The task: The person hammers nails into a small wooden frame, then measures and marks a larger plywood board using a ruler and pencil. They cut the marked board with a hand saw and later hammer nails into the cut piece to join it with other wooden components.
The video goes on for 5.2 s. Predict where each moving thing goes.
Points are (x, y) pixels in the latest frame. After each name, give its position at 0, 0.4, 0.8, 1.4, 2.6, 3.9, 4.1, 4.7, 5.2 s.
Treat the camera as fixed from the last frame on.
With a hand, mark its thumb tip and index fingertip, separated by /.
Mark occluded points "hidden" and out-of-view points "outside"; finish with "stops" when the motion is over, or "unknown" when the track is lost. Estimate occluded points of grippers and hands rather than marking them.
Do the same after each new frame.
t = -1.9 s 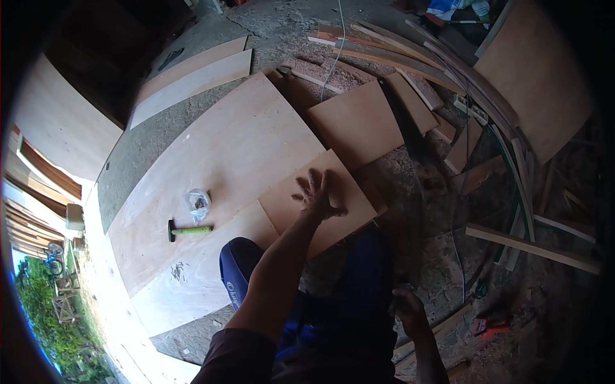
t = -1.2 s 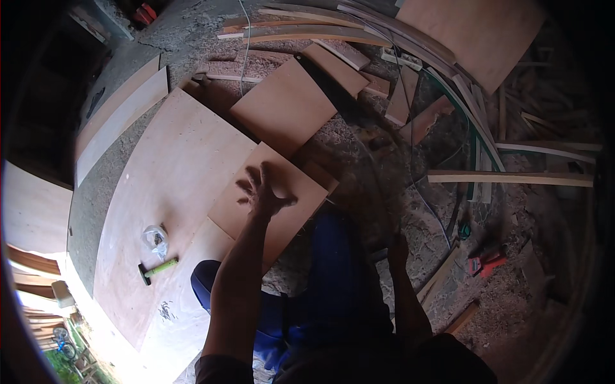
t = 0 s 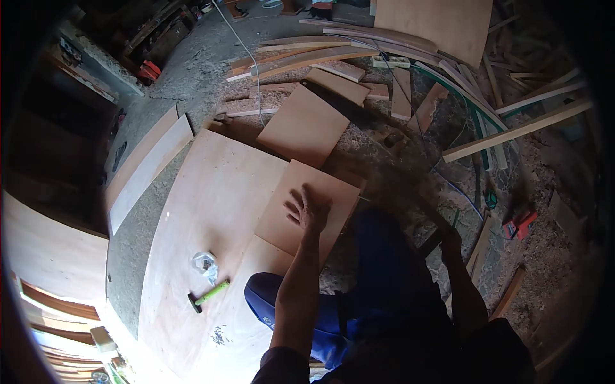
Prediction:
metal try square: (427, 209) (368, 156) (327, 185) (321, 183) (325, 194) stops
green pencil: hidden (418, 177) (368, 190) (369, 189) (365, 205) stops
right hand: (441, 231)/(442, 228) (404, 184)/(402, 184) (360, 197)/(359, 202) (352, 202)/(354, 196) (351, 218)/(353, 217) stops

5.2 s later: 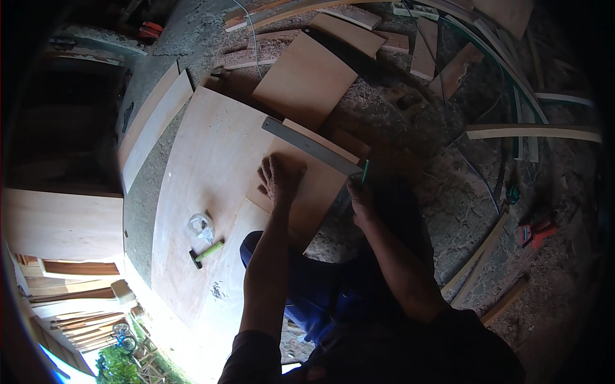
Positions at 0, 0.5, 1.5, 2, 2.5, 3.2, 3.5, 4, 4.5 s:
green pencil: (365, 172) (359, 173) (364, 177) (362, 178) (362, 178) (367, 179) (363, 176) (379, 166) (321, 130)
left hand: (306, 172)/(272, 157) (301, 170)/(275, 150) (323, 154)/(285, 143) unknown
right hand: (349, 181)/(351, 182) (344, 181)/(345, 183) (350, 184)/(350, 187) (350, 183)/(350, 186) (350, 183)/(351, 188) (352, 186)/(353, 186) (349, 185)/(349, 184) (369, 180)/(359, 179) (303, 123)/(307, 132)

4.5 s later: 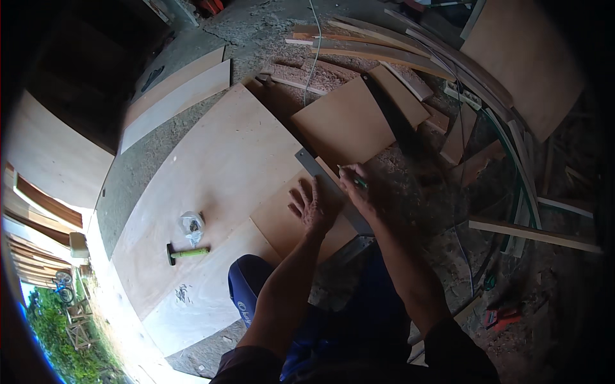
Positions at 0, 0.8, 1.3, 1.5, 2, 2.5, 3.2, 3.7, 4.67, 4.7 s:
small plywood board: (307, 219) (307, 219) (307, 219) (307, 219) (307, 219) (307, 219) (307, 208) (297, 185) stops
metal try square: (338, 199) (351, 207) (350, 204) (397, 199) (444, 270) (438, 260) hidden hidden hidden hidden
hand saw with wooden handle: (401, 129) (401, 129) (401, 129) (401, 129) (401, 129) (401, 129) (401, 129) (401, 129) (390, 144) (388, 149)
left hand: (342, 203)/(314, 178) (348, 202)/(318, 179) (350, 201)/(318, 177) (346, 201)/(314, 177) (363, 236)/(349, 200) (364, 228)/(352, 195) (314, 208)/(297, 189) (315, 165)/(298, 149) (316, 157)/(293, 144) (315, 155)/(292, 142)
right hand: (344, 168)/(343, 177) (341, 185)/(344, 180) (378, 229)/(386, 229) (425, 228)/(425, 225) (444, 307)/(443, 300) (429, 284)/(438, 276) (357, 198)/(354, 200) (379, 180)/(381, 168) (415, 221)/(425, 193) (413, 227)/(425, 198)

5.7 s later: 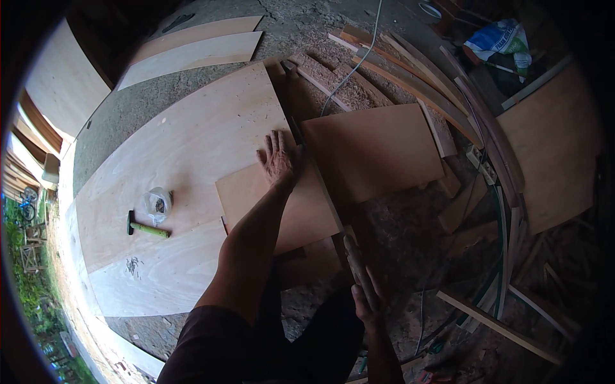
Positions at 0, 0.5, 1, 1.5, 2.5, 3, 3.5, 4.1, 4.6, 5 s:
hand saw with wooden handle: (332, 209) (331, 207) (328, 201) (331, 205) (328, 196) (322, 182) (324, 182) (344, 227) (333, 199) (343, 231)
left hand: (301, 148)/(278, 132) (300, 149)/(279, 132) (299, 150)/(279, 134) (298, 149)/(291, 147) (298, 148)/(290, 148) (296, 149)/(289, 149) (298, 150)/(293, 146) (295, 155)/(290, 149) (298, 152)/(292, 144) (298, 153)/(293, 145)
right hand: (356, 288)/(368, 269) (356, 286)/(368, 265) (346, 271)/(359, 249) (350, 276)/(364, 256) (347, 265)/(361, 244) (342, 252)/(356, 228) (346, 247)/(358, 224) (368, 313)/(376, 292) (352, 264)/(365, 239) (363, 311)/(374, 291)

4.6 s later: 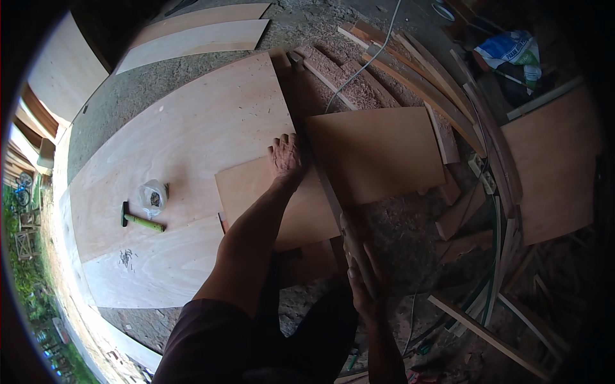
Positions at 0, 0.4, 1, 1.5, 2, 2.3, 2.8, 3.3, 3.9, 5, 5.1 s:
small plywood board: (278, 202) (278, 203) (275, 203) (276, 203) (277, 202) (274, 201) (273, 202) (267, 180) (272, 179) (262, 172) (262, 172)
hand saw with wooden handle: (333, 202) (341, 235) (342, 239) (343, 240) (342, 235) (347, 254) (339, 224) (329, 203) (336, 194) (346, 253) (343, 247)
left hand: (299, 150)/(294, 141) (299, 150)/(294, 142) (298, 153)/(293, 142) (298, 152)/(293, 142) (304, 149)/(295, 141) (299, 149)/(291, 141) (301, 196)/(295, 173) (311, 181)/(299, 158) (318, 184)/(303, 158) (309, 179)/(297, 154) (310, 179)/(299, 154)
right hand: (349, 270)/(364, 245) (357, 315)/(369, 296) (357, 319)/(368, 301) (356, 317)/(367, 299) (357, 309)/(368, 291) (355, 333)/(367, 314) (346, 286)/(361, 268) (340, 260)/(355, 238) (351, 257)/(363, 233) (366, 328)/(377, 310) (363, 320)/(376, 302)

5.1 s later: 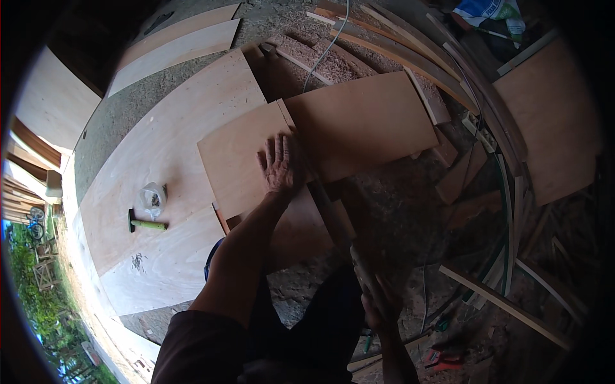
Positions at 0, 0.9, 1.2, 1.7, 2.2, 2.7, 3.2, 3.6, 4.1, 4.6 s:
small plywood board: (250, 158) (255, 160) (261, 156) (253, 161) (284, 228) (270, 216) (277, 219) (274, 217) stops
hand saw with wooden handle: (332, 219) (340, 184) (402, 201) stops
left hand: (298, 159)/(283, 136) (300, 163)/(288, 138) (271, 167)/(239, 147) (252, 195)/(213, 193) (264, 257)/(243, 235) (251, 245)/(233, 226) (260, 270)/(238, 227) (256, 267)/(237, 227) (254, 236)/(229, 192) (269, 238)/(248, 188)
right hand: (364, 295)/(374, 274) (358, 273)/(375, 253) (394, 280)/(398, 267) (382, 260)/(384, 242) (326, 249)/(352, 237) (311, 241)/(336, 228) (319, 240)/(345, 228) (317, 238)/(342, 223) stops

